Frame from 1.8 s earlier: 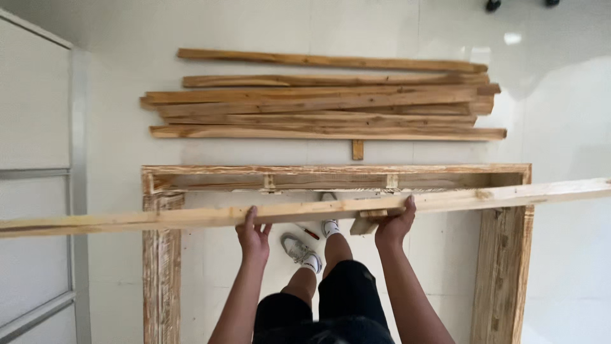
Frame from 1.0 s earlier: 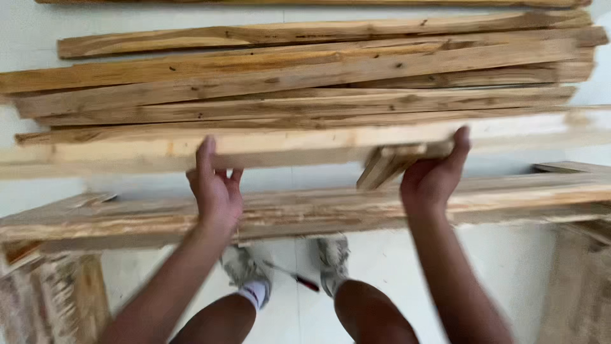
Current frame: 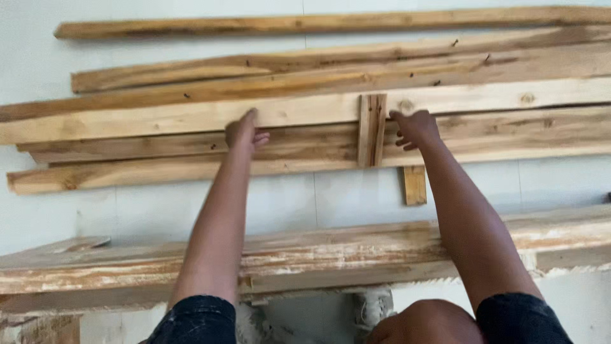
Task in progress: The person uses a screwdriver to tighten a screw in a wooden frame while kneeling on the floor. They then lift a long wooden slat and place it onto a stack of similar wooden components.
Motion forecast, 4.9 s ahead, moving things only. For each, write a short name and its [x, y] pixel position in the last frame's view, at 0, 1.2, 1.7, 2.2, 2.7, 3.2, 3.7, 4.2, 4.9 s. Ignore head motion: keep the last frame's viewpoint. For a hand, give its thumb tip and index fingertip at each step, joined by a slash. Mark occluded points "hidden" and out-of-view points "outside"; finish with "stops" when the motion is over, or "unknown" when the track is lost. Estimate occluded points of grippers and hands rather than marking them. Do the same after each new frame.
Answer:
pale wooden beam with short support leg: [310, 110] [294, 116] stops
distressed wooden bed footboard: [353, 256] [353, 256] [353, 256] [331, 261] [359, 258] [352, 259] [358, 189] [358, 182] [354, 186]
left hand: [257, 110]/[250, 124] [201, 236]/[191, 248] [137, 248]/[133, 265] [134, 266]/[131, 264] [172, 258]/[163, 283] [246, 258]/[238, 273] [244, 174]/[247, 188] [239, 164]/[243, 176] [233, 199]/[233, 203]
right hand: [390, 117]/[401, 130] [411, 275]/[393, 225] unknown

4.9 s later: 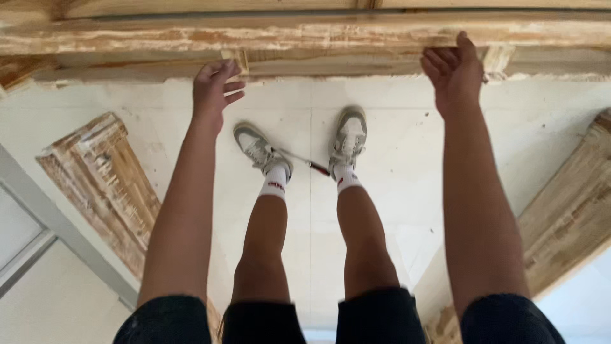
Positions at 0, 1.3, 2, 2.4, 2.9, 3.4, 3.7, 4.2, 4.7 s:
distressed wooden bed footboard: [344, 43] [83, 147] stops

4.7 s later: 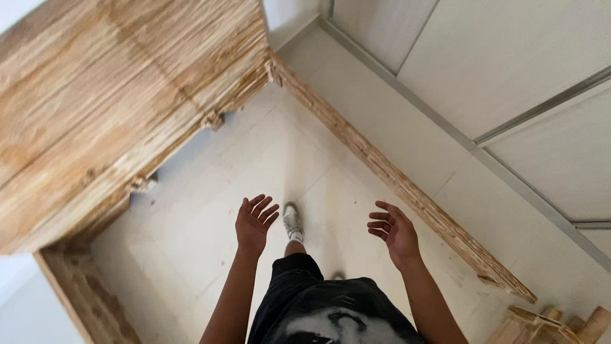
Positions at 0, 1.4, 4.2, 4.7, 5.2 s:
distressed wooden bed side rail: [391, 180] [391, 180] [330, 136] [375, 119] [419, 148]
left hand: [245, 197]/[263, 195] [328, 83]/[330, 91] [241, 104]/[244, 94] unknown
right hand: [391, 207]/[378, 201] [397, 121]/[395, 124] [392, 162]/[382, 165] [500, 165]/[488, 162] [534, 299]/[523, 302]

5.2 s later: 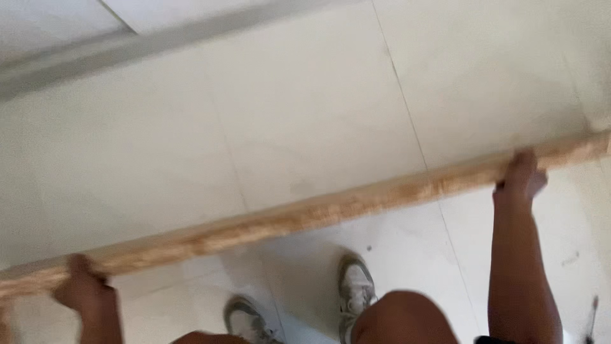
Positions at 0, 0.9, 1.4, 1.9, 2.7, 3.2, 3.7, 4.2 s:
distressed wooden bed side rail: [310, 214] [323, 232] [401, 190] [477, 172] [593, 187] [594, 182] [610, 155] [610, 157]
left hand: [78, 258]/[63, 276] [152, 241]/[128, 262] [190, 117]/[160, 125] [337, 45]/[310, 43] [483, 60]/[468, 54] [522, 74]/[505, 69] [538, 65]/[528, 63] [530, 67]/[513, 61]
right hand: [519, 152]/[522, 164] [487, 195]/[502, 209] outside outside outside outside outside outside

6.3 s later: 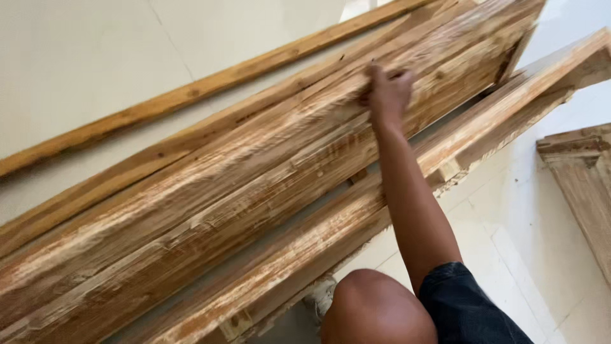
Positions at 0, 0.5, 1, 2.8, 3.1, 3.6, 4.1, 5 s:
distressed wooden bed side rail: [239, 196] [226, 192] [214, 200] [228, 194] [209, 206] [124, 225] stops
right hand: [369, 65]/[387, 71] [339, 51]/[359, 57] [345, 60]/[346, 62] [246, 124]/[246, 105] [244, 139]/[232, 111] outside/[364, 273] unknown

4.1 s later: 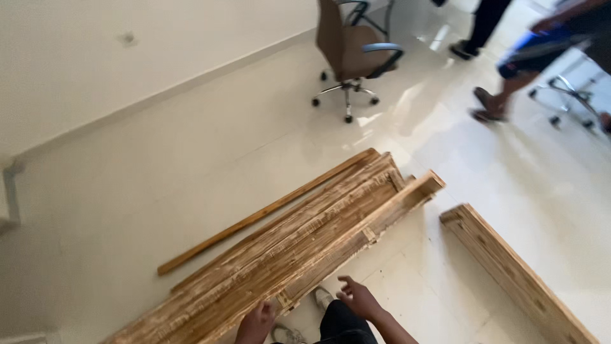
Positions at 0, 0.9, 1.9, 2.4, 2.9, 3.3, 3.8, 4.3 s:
left hand: [275, 308]/[273, 310] outside outside outside outside outside outside outside
right hand: [336, 293]/[337, 279] outside outside outside outside outside outside outside

